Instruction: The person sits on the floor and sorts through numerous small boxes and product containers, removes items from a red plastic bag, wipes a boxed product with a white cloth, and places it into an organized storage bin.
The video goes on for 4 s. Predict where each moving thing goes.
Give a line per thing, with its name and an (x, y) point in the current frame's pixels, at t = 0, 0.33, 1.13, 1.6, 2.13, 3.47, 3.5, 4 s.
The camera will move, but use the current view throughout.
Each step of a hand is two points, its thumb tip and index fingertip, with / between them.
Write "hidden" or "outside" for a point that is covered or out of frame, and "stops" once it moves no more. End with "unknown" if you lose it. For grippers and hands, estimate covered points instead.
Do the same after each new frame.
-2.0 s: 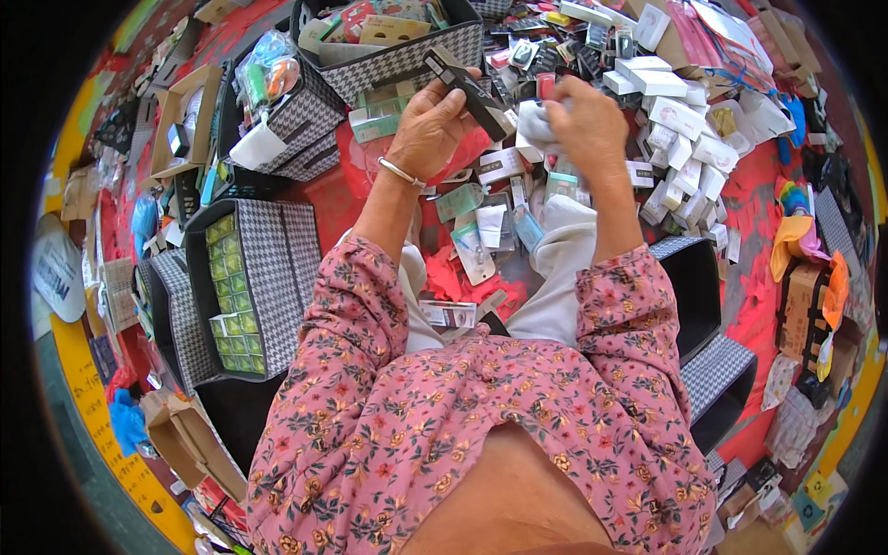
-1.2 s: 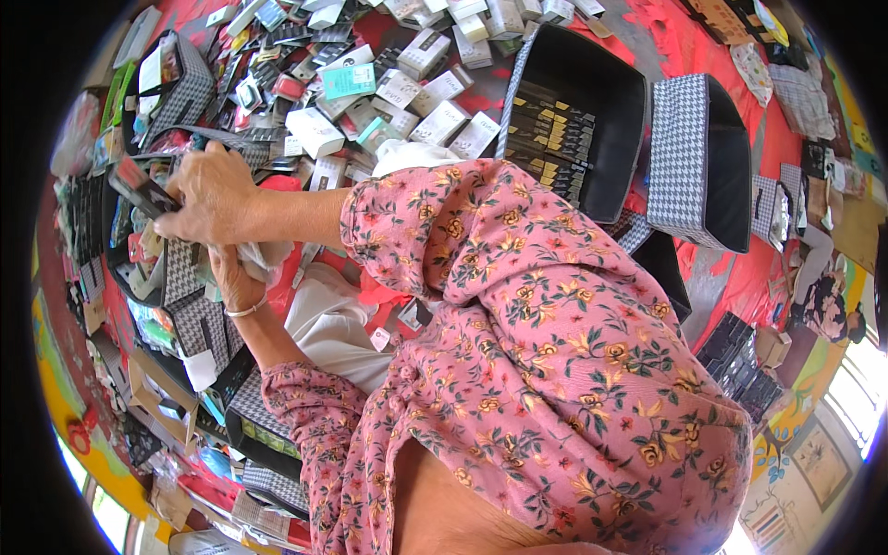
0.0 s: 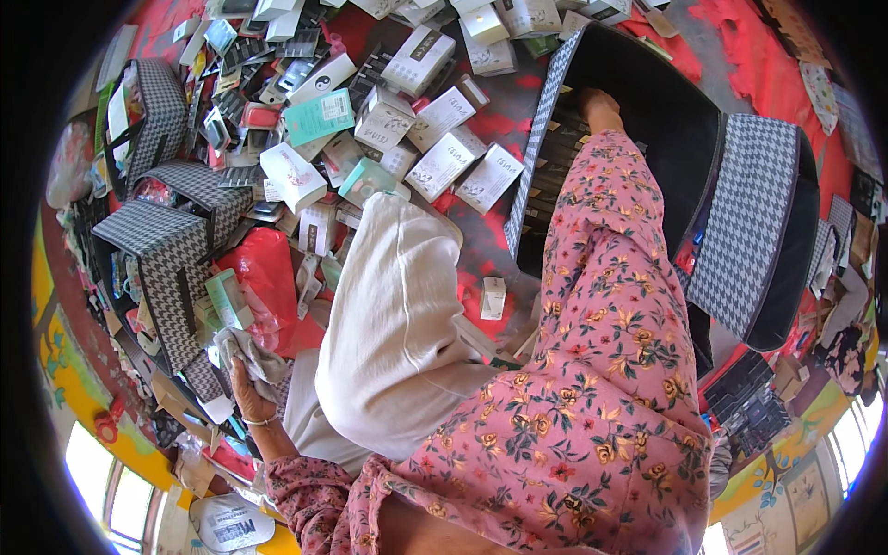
white wiping cloth: (250, 355) (248, 363) (220, 383) (223, 284) (235, 236) hidden hidden (263, 240)
pale green product box: (229, 298) (229, 298) (229, 298) (229, 298) (229, 298) (249, 251) (249, 251) (229, 231)
left hand: (234, 361)/(239, 343) (234, 363)/(238, 345) (235, 391)/(222, 373) (213, 297)/(230, 263) (280, 325)/(291, 309) (349, 332)/(350, 312) (348, 330)/(349, 311) (341, 334)/(344, 320)
right hand: (576, 94)/(583, 93) (590, 103)/(594, 89) (314, 163)/(323, 157) (247, 368)/(217, 324) (216, 241)/(215, 224) (249, 264)/(235, 262) (250, 263)/(235, 260) (236, 255)/(235, 221)

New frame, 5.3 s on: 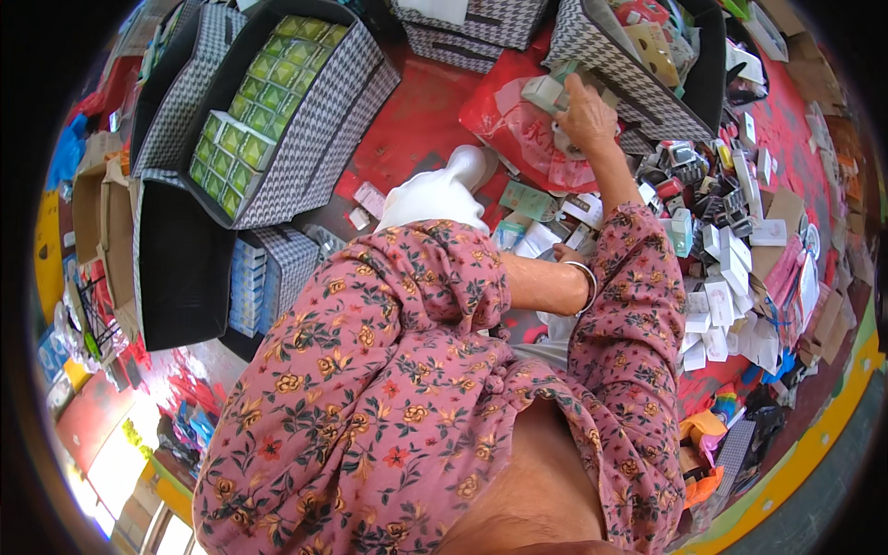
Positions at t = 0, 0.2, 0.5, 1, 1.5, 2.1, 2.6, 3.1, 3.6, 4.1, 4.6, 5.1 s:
white wiping cloth: (568, 139) (582, 144) (591, 149) (604, 158) (617, 167) (614, 157) (601, 84) (629, 31) (607, 44) (552, 87) (567, 162) (535, 179)
red plastic bag: (519, 130) (519, 130) (519, 130) (519, 130) (519, 130) (519, 130) (519, 130) (519, 130) (519, 130) (546, 131) (555, 107) (568, 120)
pale green product box: (547, 93) (561, 99) (664, 211) hidden hidden hidden hidden hidden hidden hidden hidden hidden
pale green product box: (583, 79) (583, 79) (583, 79) (563, 81) (623, 121) hidden hidden hidden hidden (664, 193) stops
houndstooth bin of assorted packets: (641, 62) (641, 62) (641, 62) (641, 62) (641, 62) (641, 62) (652, 21) (659, 25) (638, 42) (641, 66) stops
left hand: (557, 302)/(564, 285) (557, 301)/(570, 284) (546, 300)/(560, 285) (544, 294)/(552, 282) (545, 299)/(556, 282) (552, 286)/(556, 270) (544, 285)/(553, 271) (548, 278)/(557, 261) (545, 267)/(544, 256) (534, 266)/(543, 248) (527, 245)/(526, 238) (570, 120)/(545, 105)
right hand: (563, 109)/(571, 88) (583, 125)/(590, 105) (675, 227)/(685, 214) (577, 108)/(588, 77) (625, 145)/(643, 136) (671, 109)/(636, 128) (640, 60)/(627, 63) (676, 24)/(663, 16) (663, 40)/(655, 33) (561, 92)/(594, 77) (591, 164)/(599, 162) (543, 175)/(562, 168)

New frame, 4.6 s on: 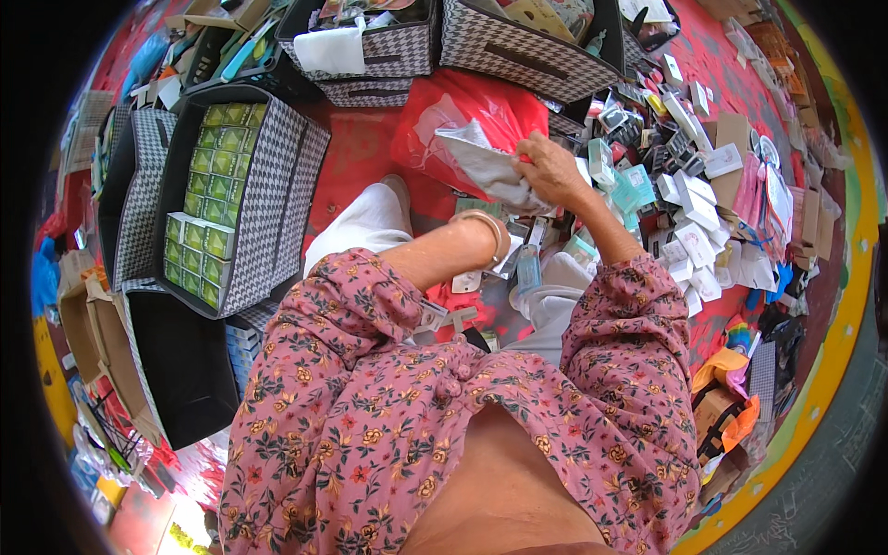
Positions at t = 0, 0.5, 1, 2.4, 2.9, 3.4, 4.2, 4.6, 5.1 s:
white wiping cloth: (493, 169) (467, 196) (520, 197) (530, 235) (547, 248) (569, 230) (610, 217) (580, 173) (538, 168)
red plastic bag: (465, 122) (493, 135) (483, 145) (504, 147) (496, 159) (509, 169) (532, 171) (517, 169) (508, 166)
bunch of colorful hair ties: hidden hidden (474, 118) (493, 134) (476, 149) (484, 156) (492, 158) (467, 159) (470, 144)
left hand: (481, 257)/(479, 251) (486, 127)/(460, 122) (415, 131)/(416, 135) (447, 97)/(440, 103) (408, 143)/(410, 155) (424, 143)/(418, 166) (441, 161)/(417, 167) (439, 165)/(418, 183) (432, 148)/(421, 173)
right hand: (515, 163)/(522, 158) (473, 190)/(488, 176) (516, 128)/(536, 148) (560, 180)/(550, 187) (559, 189)/(568, 202) (585, 172)/(590, 174) (622, 159)/(628, 157) (487, 146)/(488, 119) (474, 209)/(467, 197)

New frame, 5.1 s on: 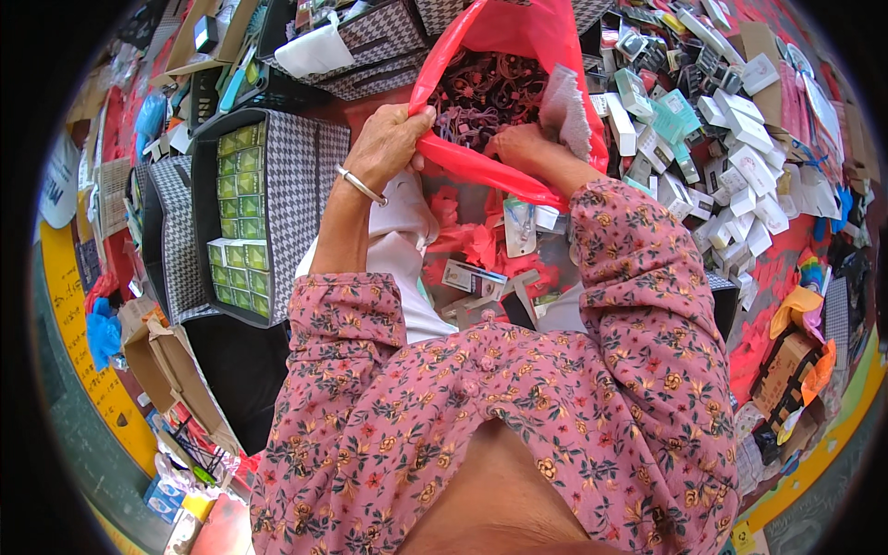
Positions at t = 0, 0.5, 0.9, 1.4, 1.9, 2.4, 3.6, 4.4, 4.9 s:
white wiping cloth: (565, 108) (618, 99) (579, 82) (575, 164) (582, 113) (537, 92) (561, 137) (545, 129) (549, 139)
red plastic bag: (506, 104) (525, 100) (523, 111) (520, 102) (517, 101) (514, 98) (510, 114) (505, 111) (516, 111)
bunch of colorful hair ties: (486, 100) (493, 105) (483, 110) (493, 102) (487, 107) (464, 103) (516, 86) (506, 77) (495, 107)
left hand: (430, 110)/(428, 139) (435, 122)/(426, 149) (438, 133)/(432, 160) (430, 123)/(424, 150) (421, 126)/(417, 150) (427, 127)/(419, 153) stops
right hand: (508, 166)/(498, 155) (548, 118)/(550, 110) (505, 130)/(491, 88) (546, 144)/(545, 134) (519, 102)/(524, 97) (474, 133)/(478, 132) (550, 81)/(539, 75) (545, 87)/(528, 63) (552, 98)/(568, 93)

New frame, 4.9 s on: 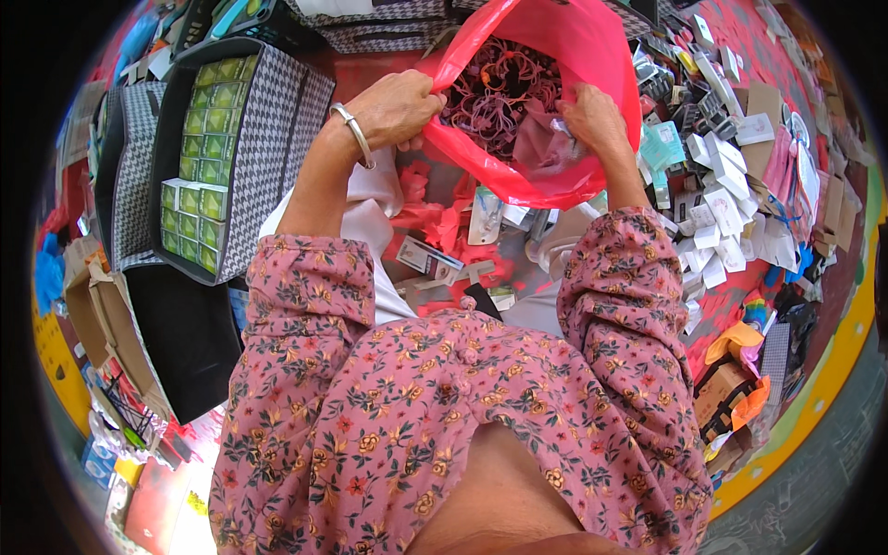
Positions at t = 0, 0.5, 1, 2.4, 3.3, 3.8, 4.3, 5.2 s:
white wiping cloth: (544, 139) (512, 156) (525, 140) (557, 147) (627, 108) (746, 126) (589, 60) (597, 82)
red plastic bag: (533, 105) (531, 102) (538, 95) (525, 91) (519, 94) (521, 74) (529, 79) (511, 89)
bunch of colorful hair ties: (499, 94) (497, 84) (488, 92) (516, 72) (498, 98) (505, 93) (514, 101) (509, 104)
left hand: (441, 100)/(426, 121) (439, 102)/(423, 119) (436, 109)/(419, 128) (432, 96)/(419, 118) (413, 108)/(397, 106) (398, 86)/(391, 75) (433, 120)/(400, 111) (407, 145)/(397, 141)
right hand: (559, 100)/(574, 100) (494, 123)/(490, 111) (532, 102)/(543, 68) (538, 92)/(536, 60) (669, 91)/(665, 74) (770, 163)/(775, 144) (575, 17)/(588, 12) (568, 16)/(582, 14)

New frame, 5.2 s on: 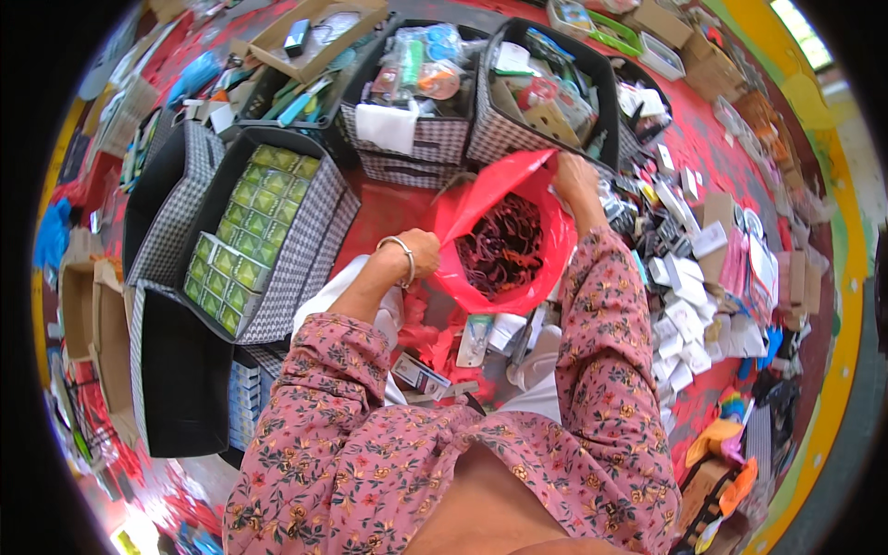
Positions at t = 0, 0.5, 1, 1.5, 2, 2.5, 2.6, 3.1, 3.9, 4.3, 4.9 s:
white wiping cloth: (568, 225) (571, 235) (550, 217) (563, 243) (553, 227) (557, 270) (538, 272) (530, 264) (502, 272) (558, 260) (712, 304)
red plastic bag: (504, 233) (503, 213) (500, 221) (502, 241) (507, 231) (485, 234) (484, 234) (500, 223) (489, 227) (498, 218) (642, 277)
bunch of colorful hair ties: (501, 246) (497, 210) (493, 209) (493, 235) (498, 233) (473, 208) (477, 206) (495, 201) hidden hidden hidden
left hand: (423, 271)/(414, 267) (449, 207)/(457, 216) (446, 207)/(452, 212) (459, 256)/(457, 251) (466, 245)/(462, 249) (459, 207)/(464, 209) (460, 203)/(466, 205) (468, 210)/(475, 216) (482, 207)/(490, 212) (413, 175)/(419, 167) (409, 165)/(413, 157)
right hand: (549, 170)/(560, 167) (561, 217)/(551, 208) (532, 188)/(537, 168) (536, 208)/(536, 211) (538, 181)/(533, 187) (511, 268)/(515, 217) (513, 246)/(512, 223) (532, 233)/(532, 226) (508, 241)/(505, 234) (556, 214)/(552, 212) (729, 249)/(730, 238)

